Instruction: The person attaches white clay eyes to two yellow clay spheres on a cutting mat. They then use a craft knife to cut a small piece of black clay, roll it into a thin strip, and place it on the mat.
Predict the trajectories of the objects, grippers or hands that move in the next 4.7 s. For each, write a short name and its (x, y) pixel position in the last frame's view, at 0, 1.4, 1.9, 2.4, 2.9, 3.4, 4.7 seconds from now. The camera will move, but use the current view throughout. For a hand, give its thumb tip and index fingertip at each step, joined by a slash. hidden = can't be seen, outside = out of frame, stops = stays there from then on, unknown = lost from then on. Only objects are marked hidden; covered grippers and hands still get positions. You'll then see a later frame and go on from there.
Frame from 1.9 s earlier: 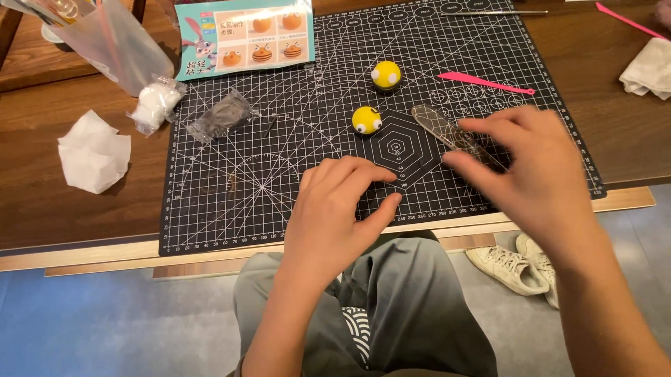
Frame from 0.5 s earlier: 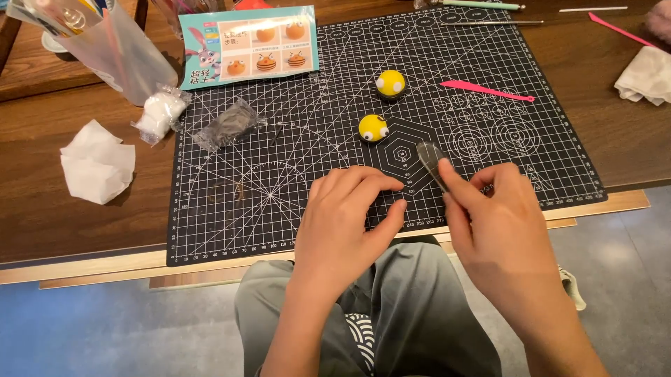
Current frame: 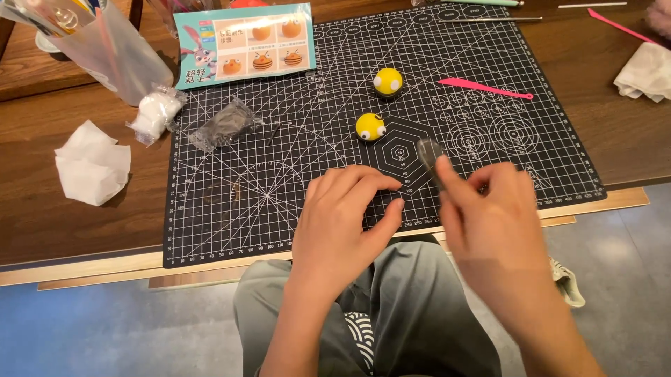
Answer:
clear plastic flat tool: (435, 170) (427, 171) (472, 169) (452, 171) (444, 161) (431, 168) (437, 172)
right hand: (440, 201)/(430, 162) (439, 198)/(433, 160) (478, 186)/(468, 146) (464, 188)/(457, 152) (451, 194)/(442, 156) (446, 192)/(438, 157) (445, 189)/(440, 161)

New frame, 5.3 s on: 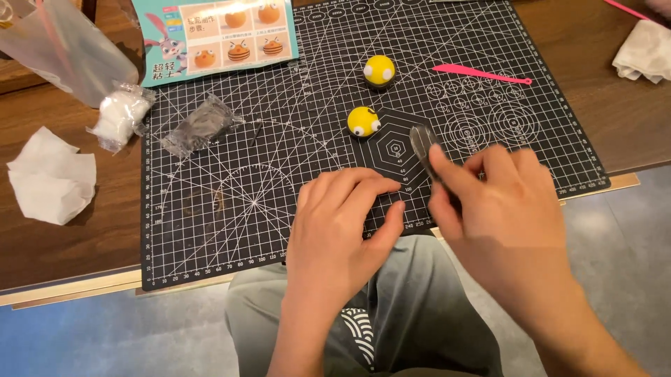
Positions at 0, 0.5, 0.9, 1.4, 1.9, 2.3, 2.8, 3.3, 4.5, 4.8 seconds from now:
clear plastic flat tool: (432, 165) (498, 136) (489, 102) (492, 146) (423, 164) (433, 143) (471, 132) (433, 152) (508, 119) (479, 104)
right hand: (439, 185)/(432, 155) (504, 153)/(493, 117) (477, 144)/(473, 117) (483, 162)/(483, 128) (445, 179)/(428, 157) (449, 167)/(433, 147) (480, 142)/(473, 116) (453, 163)/(438, 147) (497, 123)/(497, 100) (448, 150)/(452, 128)

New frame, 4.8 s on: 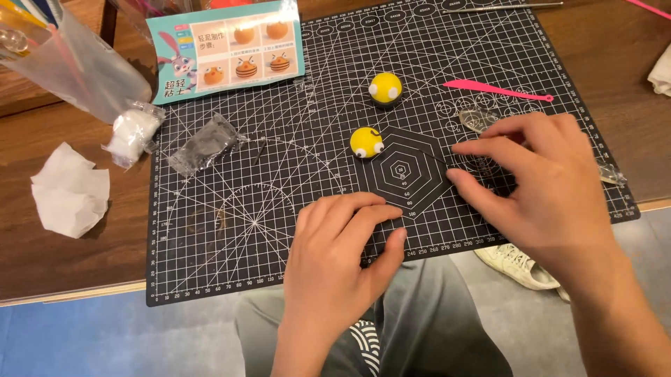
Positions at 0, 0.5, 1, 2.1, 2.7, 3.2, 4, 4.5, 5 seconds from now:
clear plastic flat tool: (486, 123) (486, 123) (486, 123) (486, 123) (486, 123) (486, 123) (486, 123) (486, 123) (528, 145)
thin black clay strip: hidden hidden (465, 193) (490, 171) (485, 166) (486, 156) hidden hidden hidden
left hand: (402, 231)/(397, 213) (400, 231)/(396, 214) (401, 227)/(396, 210) (395, 264)/(389, 236) (403, 253)/(391, 230) (401, 227)/(397, 212) (398, 231)/(398, 221) (458, 190)/(461, 166) (459, 205)/(457, 185)
right hand: (456, 172)/(460, 149) (445, 159)/(454, 154) (489, 193)/(487, 185) (497, 171)/(499, 159) (491, 167)/(494, 160) (500, 164)/(493, 154) (552, 150)/(548, 138) (515, 167)/(511, 150) (534, 182)/(527, 132)

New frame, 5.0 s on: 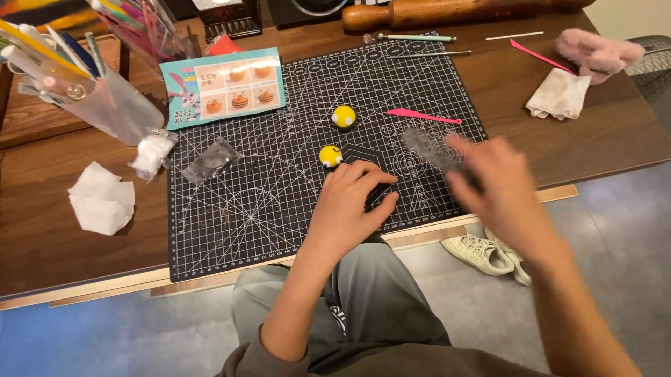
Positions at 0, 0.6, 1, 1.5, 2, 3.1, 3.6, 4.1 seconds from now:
clear plastic flat tool: (440, 154) (420, 176) (415, 167) (411, 164) (415, 157) (428, 146) (462, 142) (462, 142)
left hand: (395, 196)/(396, 183) (393, 196)/(395, 184) (394, 196)/(395, 183) (394, 195)/(396, 184) (394, 195)/(395, 185) (390, 192)/(383, 176) (394, 193)/(392, 173) (388, 187)/(392, 164)
right hand: (448, 179)/(441, 145) (443, 195)/(430, 176) (437, 190)/(424, 173) (432, 186)/(420, 169) (435, 175)/(420, 157) (454, 150)/(434, 141) (430, 166)/(428, 151) (412, 175)/(416, 170)

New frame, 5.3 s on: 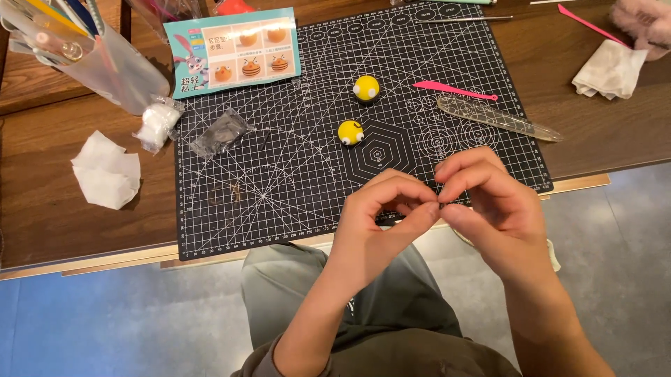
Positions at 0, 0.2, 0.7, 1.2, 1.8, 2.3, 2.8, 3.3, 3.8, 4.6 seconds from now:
thin black clay strip: (439, 205) (434, 206) (407, 199) (332, 209) (341, 219) (351, 215) (361, 210) (372, 205) (375, 199) hidden
short black clay strip: hidden hidden hidden hidden hidden hidden (290, 161) (367, 209) (369, 202) hidden
left hand: (435, 210)/(436, 209) (428, 210)/(439, 204) (396, 209)/(398, 201) (338, 218)/(323, 215) (324, 217)/(317, 212) (255, 145)/(254, 144) (287, 162)/(291, 163) (360, 207)/(369, 209) (366, 211)/(366, 212) (327, 210)/(321, 210)
right hand: (449, 205)/(444, 202) (439, 205)/(444, 200) (419, 216)/(414, 192) (356, 222)/(344, 204) (362, 219)/(351, 198) (477, 180)/(474, 162) (459, 195)/(453, 179) (374, 212)/(373, 195) (386, 197)/(380, 191) (344, 161)/(339, 152)

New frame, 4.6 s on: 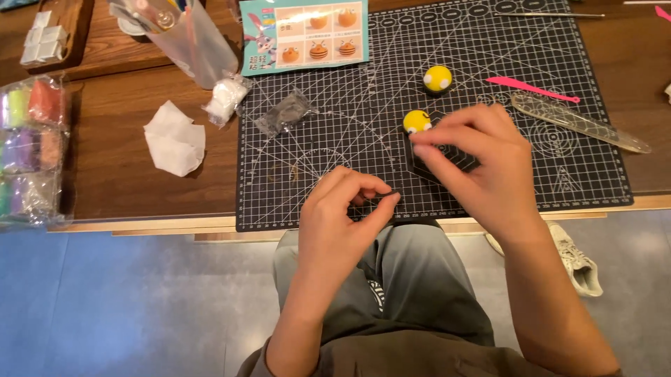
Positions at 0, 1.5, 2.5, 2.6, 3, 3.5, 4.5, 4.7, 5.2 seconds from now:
clear plastic flat tool: (579, 124) (501, 148) (487, 146) (494, 136) (488, 145) (494, 147) (497, 134) (497, 131) (482, 144)
left hand: (394, 196)/(389, 195) (449, 191)/(447, 178) stops
right hand: (417, 148)/(413, 139) (507, 162)/(494, 137) (498, 159)/(486, 137) (501, 153)/(490, 132) (499, 158)/(488, 136) (506, 157)/(497, 133) (507, 153)/(494, 130) (506, 154)/(492, 131) (501, 152)/(486, 131)

